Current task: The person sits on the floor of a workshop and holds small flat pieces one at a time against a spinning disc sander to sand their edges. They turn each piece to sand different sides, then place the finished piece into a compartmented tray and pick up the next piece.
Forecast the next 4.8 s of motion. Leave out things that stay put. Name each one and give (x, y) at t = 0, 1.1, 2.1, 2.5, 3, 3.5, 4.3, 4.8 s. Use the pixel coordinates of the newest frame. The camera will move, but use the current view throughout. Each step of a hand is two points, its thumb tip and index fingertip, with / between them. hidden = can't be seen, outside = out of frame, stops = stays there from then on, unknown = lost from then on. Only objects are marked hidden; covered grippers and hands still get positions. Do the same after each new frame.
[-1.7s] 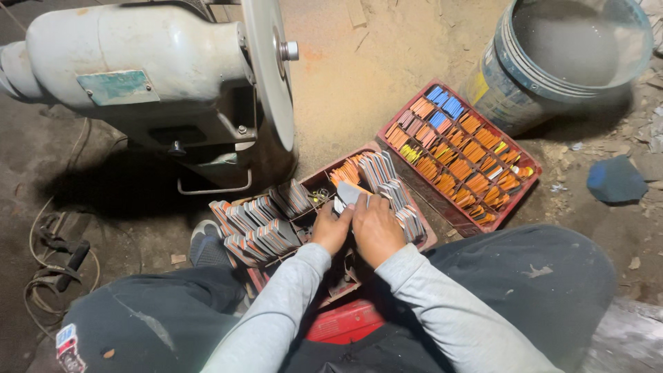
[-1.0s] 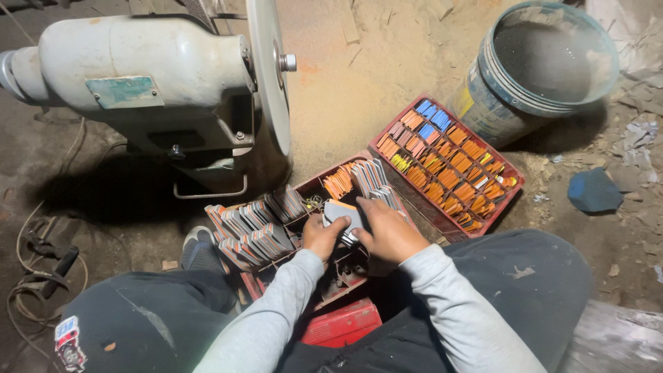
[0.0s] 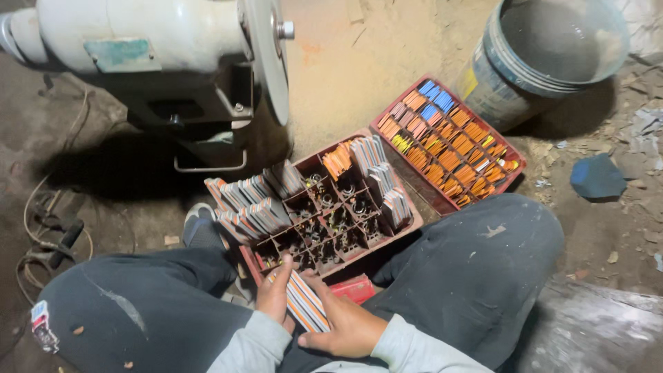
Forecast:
stack of gray and orange flat pieces: (306, 301) (307, 289) (331, 150) (340, 146) (347, 162) stops
left hand: (285, 260)/(295, 262) (283, 250)/(302, 250) (349, 160)/(319, 154) (357, 158)/(328, 152) (365, 170)/(324, 153) (350, 177)/(317, 154) (255, 217)/(218, 199) (252, 221)/(213, 203)
right hand: (302, 342)/(302, 272) (304, 338)/(302, 256) (406, 191)/(428, 162) (411, 191)/(427, 165) (405, 193)/(417, 167) (388, 190)/(392, 167) (273, 242)/(285, 195) (263, 230)/(280, 191)

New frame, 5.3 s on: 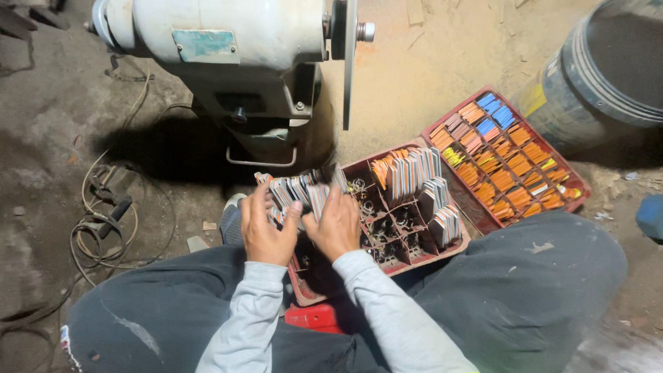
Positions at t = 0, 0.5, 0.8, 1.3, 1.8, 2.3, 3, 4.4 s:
stack of gray and orange flat pieces: (306, 212) (319, 242) (321, 248) (323, 259) (348, 232) (367, 211) (370, 205) (387, 214)
left hand: (300, 209)/(268, 184) (324, 224)/(320, 220) (305, 212)/(316, 214) (312, 216)/(321, 213) (327, 209)/(322, 199) (360, 238)/(351, 222) (349, 228)/(338, 211) (355, 169)/(356, 168)
right hand: (309, 211)/(332, 183) (312, 259)/(338, 220) (321, 287)/(340, 258) (326, 314)/(326, 286) (357, 271)/(368, 249) (371, 251)/(382, 227) (374, 238)/(382, 216) (364, 143)/(355, 102)

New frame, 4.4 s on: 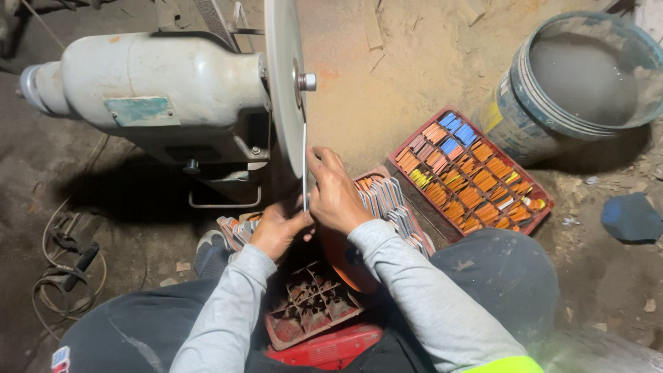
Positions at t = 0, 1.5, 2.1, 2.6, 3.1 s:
single thin gray flat piece: (305, 168) (305, 202) (305, 152) (304, 191) (310, 190)
left hand: (314, 211)/(316, 208) (315, 256)/(313, 235) (314, 196)/(314, 192) (310, 246)/(313, 231) (316, 240)/(312, 215)
right hand: (320, 186)/(306, 146) (319, 219)/(304, 193) (314, 171)/(307, 125) (317, 212)/(303, 177) (331, 201)/(310, 171)

